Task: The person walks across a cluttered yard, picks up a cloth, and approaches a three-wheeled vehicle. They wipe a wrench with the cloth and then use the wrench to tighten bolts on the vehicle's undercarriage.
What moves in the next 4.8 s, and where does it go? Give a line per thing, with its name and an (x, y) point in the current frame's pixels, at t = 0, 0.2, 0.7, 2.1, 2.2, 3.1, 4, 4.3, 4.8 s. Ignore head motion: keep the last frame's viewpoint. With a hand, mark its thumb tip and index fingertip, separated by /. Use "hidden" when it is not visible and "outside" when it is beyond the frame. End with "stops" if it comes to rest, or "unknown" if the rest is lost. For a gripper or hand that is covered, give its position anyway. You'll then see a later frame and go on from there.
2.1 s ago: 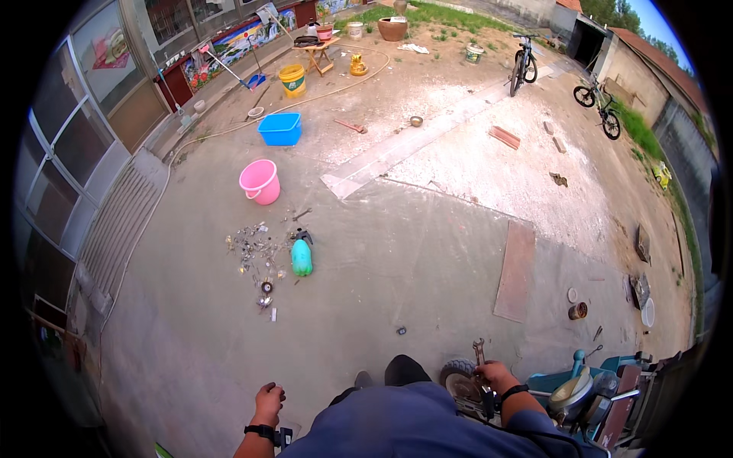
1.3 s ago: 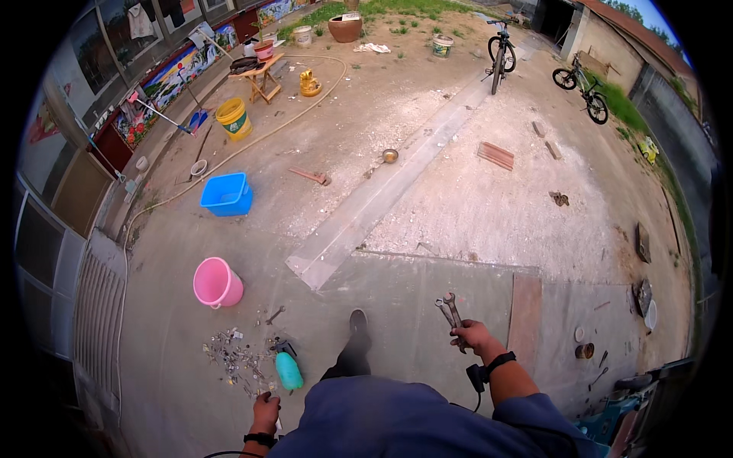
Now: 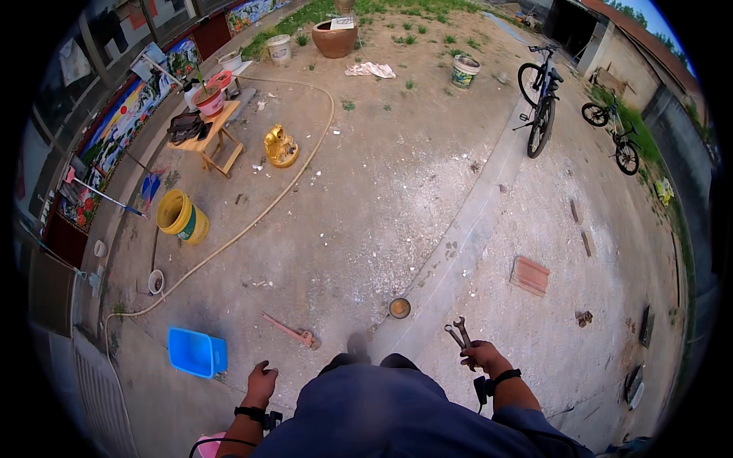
pair of metal wrenches: (464, 340) (462, 311) (426, 146) (395, 53) (394, 54) (380, 81) hidden hidden (385, 16)
white cloth with pink stripes: (370, 70) (370, 70) (370, 70) (370, 70) (370, 70) (370, 70) (381, 31) (382, 19) (381, 3)
left hand: (275, 371)/(266, 363) (269, 293)/(261, 288) (281, 193)/(273, 197) (336, 51)/(332, 54) (340, 48)/(337, 51) (358, 63)/(355, 66) (373, 21)/(374, 20) (372, 8)/(373, 7) outside
right hand: (464, 352)/(464, 351) (462, 322)/(462, 324) (428, 159)/(430, 163) (395, 54)/(397, 57) (394, 53)/(395, 56) (382, 76)/(384, 79) (391, 37)/(390, 40) (395, 19)/(394, 21) outside

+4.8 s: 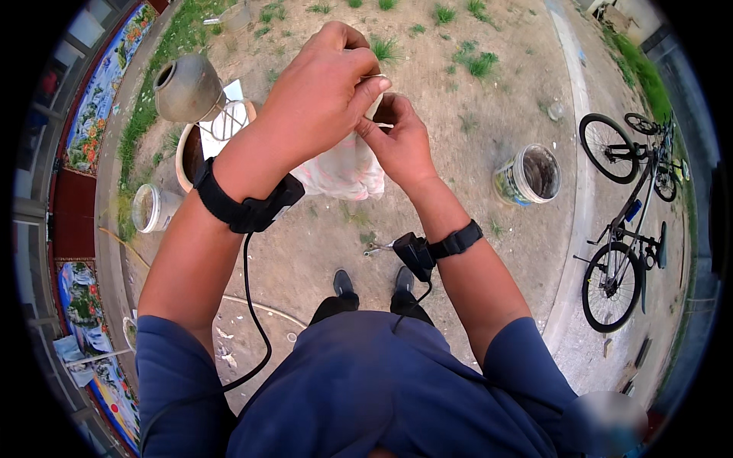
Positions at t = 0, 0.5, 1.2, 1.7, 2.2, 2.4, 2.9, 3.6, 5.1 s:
white cloth with pink stripes: (341, 169) (368, 138) (410, 142) (406, 140) (426, 203) (434, 211) (430, 220) (436, 180) (447, 167)
left hand: (380, 80)/(366, 70) (336, 73)/(327, 74) (325, 87)/(328, 80) (306, 81)/(312, 85) (445, 131)/(443, 113) (443, 141)/(438, 131) (460, 151)/(452, 152) (482, 50)/(500, 53) (359, 125)/(351, 118)
right hand: (359, 119)/(375, 107) (423, 94)/(422, 89) (507, 86)/(507, 82) (497, 101)/(483, 103) (484, 116)/(457, 121) (483, 135)/(464, 140) (468, 163)/(457, 172) (530, 52)/(503, 63) (565, 182)/(555, 181)

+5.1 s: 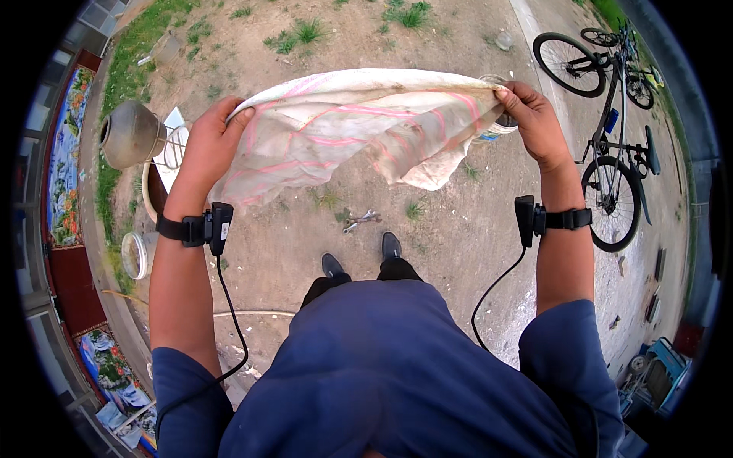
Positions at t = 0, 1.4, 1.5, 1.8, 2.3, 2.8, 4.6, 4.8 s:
pair of metal wrenches: (362, 219) (360, 221) (361, 222) (365, 225) (383, 233) (457, 284) (649, 319) (652, 314)
white cloth with pink stripes: (366, 120) (438, 315) (439, 315) (441, 312) (450, 306) (488, 350) (642, 333) (646, 328)
left hand: (251, 112)/(247, 109) (352, 226)/(351, 219) (352, 226)/(351, 219) (354, 229)/(353, 222) (378, 239)/(379, 237) (441, 290)/(438, 282) (650, 324)/(649, 322) (653, 318)/(652, 316)
right hand: (498, 93)/(488, 97) (461, 337)/(456, 339) (462, 337)/(457, 338) (462, 333)/(458, 334) (462, 337)/(457, 338) (502, 384)/(498, 379) (635, 346)/(637, 343) (640, 342)/(640, 340)

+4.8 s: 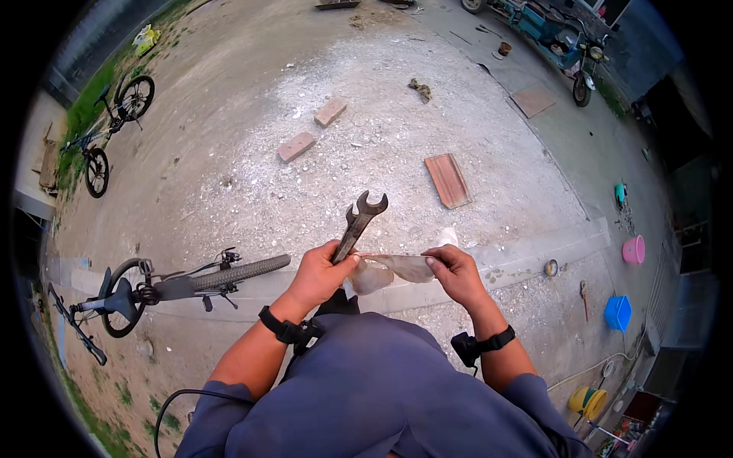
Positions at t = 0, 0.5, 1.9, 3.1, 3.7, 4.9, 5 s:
pair of metal wrenches: (353, 232) (357, 107) (349, 11) outside outside outside outside
white cloth with pink stripes: (387, 270) (387, 139) (439, 3) outside outside outside outside
left hand: (356, 261)/(354, 257) (358, 124)/(356, 128) (349, 13)/(347, 14) outside outside outside outside
right hand: (431, 265)/(425, 260) (415, 129)/(413, 135) outside/(442, 1) outside outside outside outside

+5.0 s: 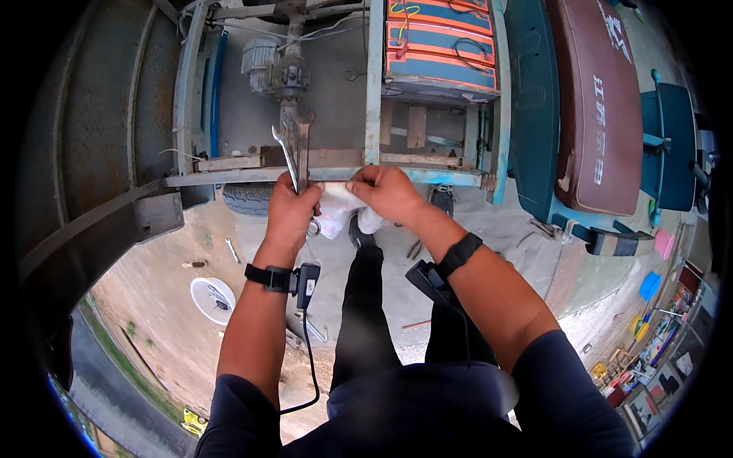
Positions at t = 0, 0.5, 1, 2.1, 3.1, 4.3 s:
pair of metal wrenches: (298, 161) (332, 168) (352, 182) (349, 184) (366, 180) (360, 182)
white cloth with pink stripes: (341, 206) (361, 173) (366, 174) (364, 176) (352, 183) (353, 184)
left hand: (320, 186)/(311, 180) (348, 185)/(344, 184) (370, 203)/(367, 202) (369, 207)/(364, 205) (374, 207)/(369, 205) (374, 202)/(369, 201)
right hand: (349, 188)/(352, 188) (371, 142)/(375, 145) (373, 142)/(377, 146) stops

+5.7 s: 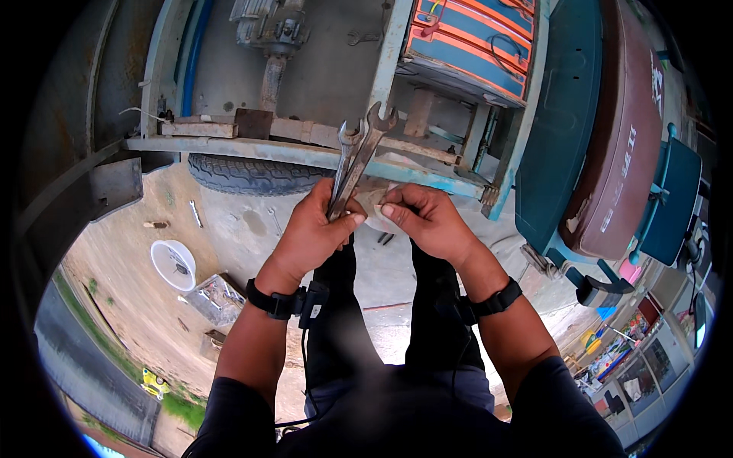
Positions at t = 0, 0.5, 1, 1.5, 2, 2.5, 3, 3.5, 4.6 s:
pair of metal wrenches: (354, 166) (469, 306) (522, 380) (523, 405) (474, 429) (446, 405) (437, 391) (446, 343) (481, 391)
white cloth with pink stripes: (373, 210) (426, 252) (494, 337) (503, 370) (467, 395) (433, 385) (443, 392) (444, 398) (461, 405)
left hand: (357, 215)/(351, 194) (420, 315)/(422, 286) (465, 371)/(469, 345) (478, 394)/(481, 375) (434, 410)/(438, 396) (419, 385)/(420, 378) (408, 374)/(407, 373) (427, 339)/(420, 326) (446, 424)/(447, 421)
right hand: (385, 211)/(382, 211) (427, 330)/(422, 323) (470, 371)/(466, 363) (470, 398)/(467, 394) (431, 422)/(431, 415) (412, 406)/(412, 406) (421, 412)/(420, 412) (429, 414)/(428, 414) (442, 423)/(444, 420)

